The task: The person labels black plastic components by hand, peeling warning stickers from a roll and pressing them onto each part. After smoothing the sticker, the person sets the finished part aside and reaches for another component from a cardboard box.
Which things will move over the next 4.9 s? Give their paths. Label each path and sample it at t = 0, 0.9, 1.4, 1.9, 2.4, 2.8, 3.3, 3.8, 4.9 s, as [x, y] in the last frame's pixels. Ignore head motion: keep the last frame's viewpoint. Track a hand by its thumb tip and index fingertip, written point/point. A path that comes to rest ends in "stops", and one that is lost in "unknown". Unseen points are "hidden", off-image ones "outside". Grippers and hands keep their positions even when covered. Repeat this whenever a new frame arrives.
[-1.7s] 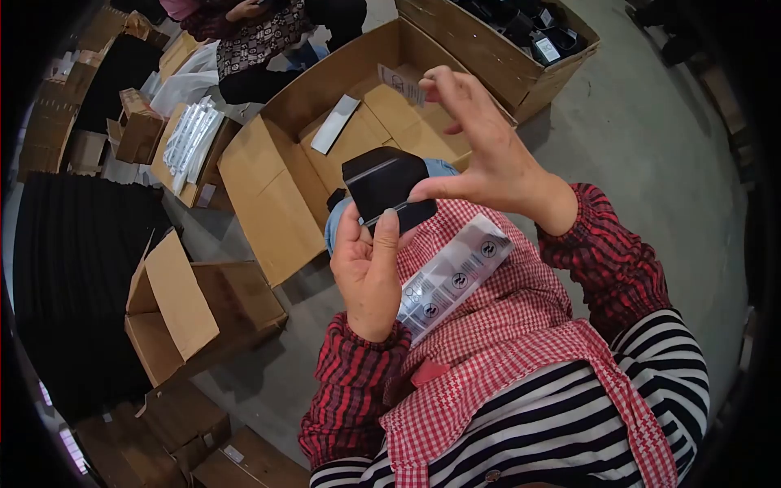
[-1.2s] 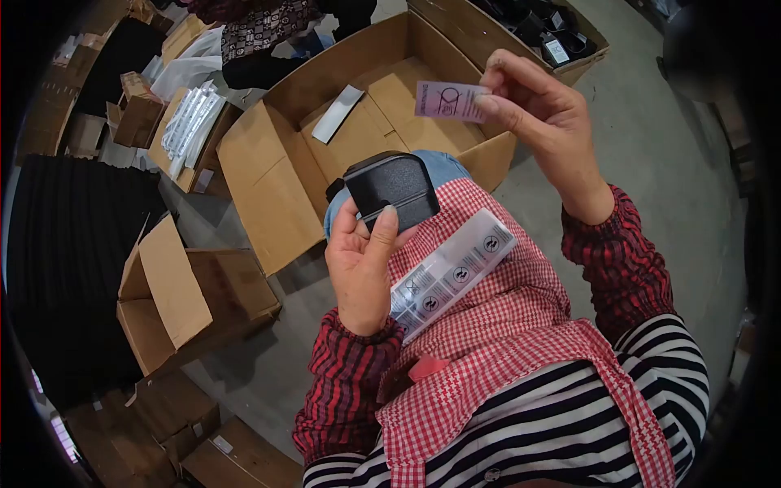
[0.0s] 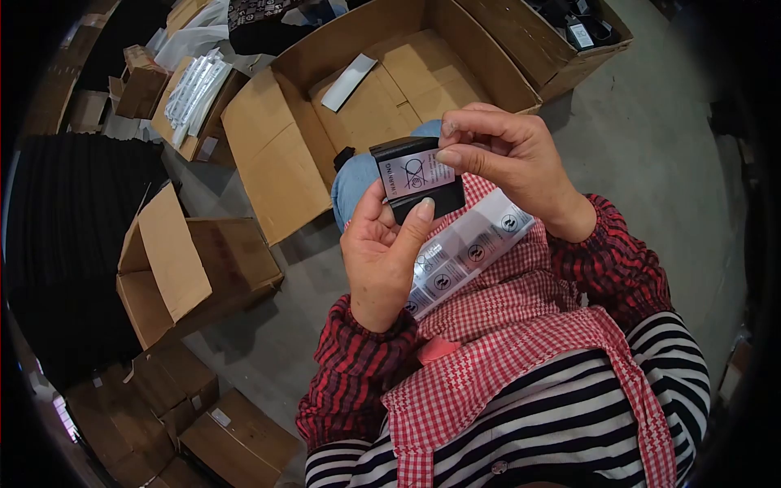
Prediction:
black plastic component: [417, 181] [423, 179] [425, 178] [424, 178] [421, 179] [423, 178] [423, 177] [431, 173] [418, 163]
left hand: [427, 206]/[411, 169] [427, 202]/[413, 167] [430, 200]/[416, 165] [428, 197]/[414, 163] [425, 198]/[412, 164] [429, 198]/[413, 165] [429, 199]/[412, 165] [435, 195]/[419, 162] [399, 174]/[403, 156]
right hand: [451, 160]/[441, 139] [458, 159]/[446, 127] [458, 161]/[445, 130] [456, 161]/[443, 130] [451, 164]/[439, 133] [451, 164]/[439, 134] [454, 162]/[443, 133] [460, 156]/[455, 132] [467, 105]/[458, 100]

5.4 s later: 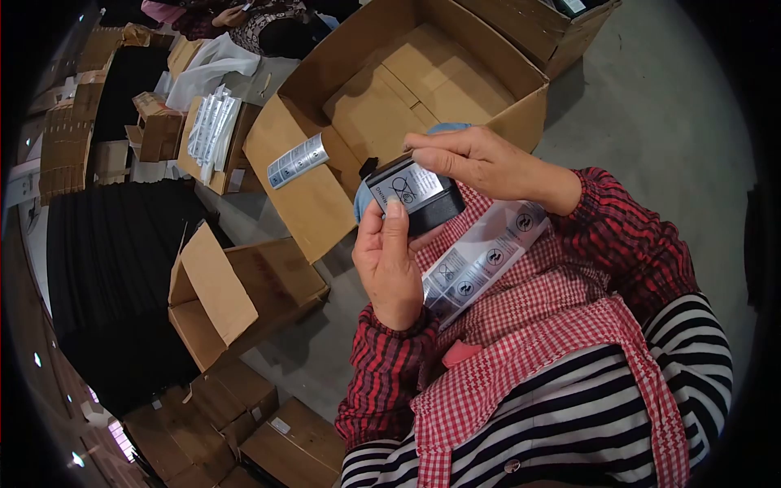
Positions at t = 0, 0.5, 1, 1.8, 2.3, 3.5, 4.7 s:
black plastic component: [415, 195] [487, 37] hidden hidden hidden hidden hidden
silver warning sticker: [409, 188] [476, 18] hidden hidden hidden hidden hidden
strip of warning stickers: [483, 257] [483, 257] [488, 231] [484, 246] [483, 236] [490, 184] [486, 179]
silver warning sticker: hidden hidden [447, 249] [449, 246] [456, 238] [429, 135] [430, 69]
left hand: [390, 204]/[399, 182] [390, 194]/[397, 181] [466, 267]/[448, 214] [460, 247]/[456, 239] [447, 233]/[453, 213] [437, 174]/[442, 161] [437, 172]/[442, 156]
right hand: [422, 176]/[410, 153] [501, 17]/[484, 26] [481, 103]/[471, 99] [475, 243]/[455, 220] [479, 232]/[472, 227] [475, 149]/[438, 144] [456, 111]/[432, 73]

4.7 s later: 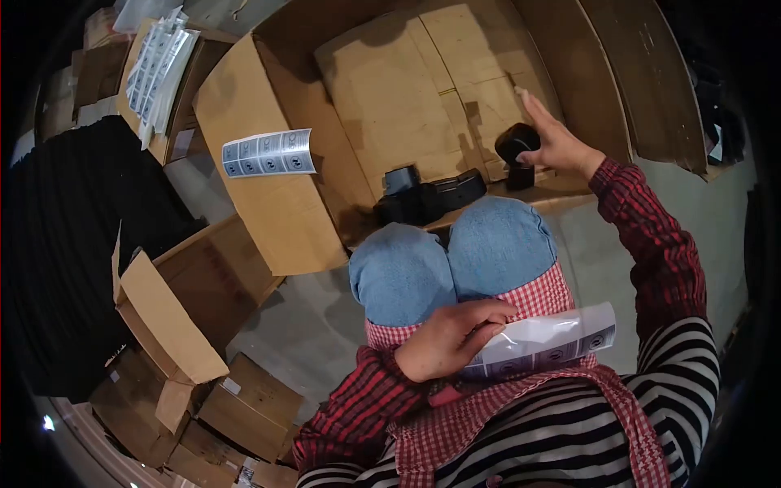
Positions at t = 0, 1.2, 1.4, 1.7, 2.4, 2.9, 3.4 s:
strip of warning stickers: [537, 342] [510, 394] stops
silver warning sticker: [514, 84] outside outside [428, 480] [426, 473] [429, 468] [431, 468]
black plastic component: [519, 152] [426, 467] [418, 449] [425, 460] [429, 465] [431, 463] [434, 461]
left hand: [495, 333]/[509, 310] [383, 472]/[402, 448] [389, 455]/[404, 434] [411, 470]/[418, 447] [429, 476]/[430, 454] [432, 474]/[434, 453] [435, 471]/[437, 450]
right hand: [522, 162]/[516, 93] outside outside [453, 480]/outside [448, 474]/[449, 475] [454, 468]/[453, 469] [456, 467]/[457, 467]

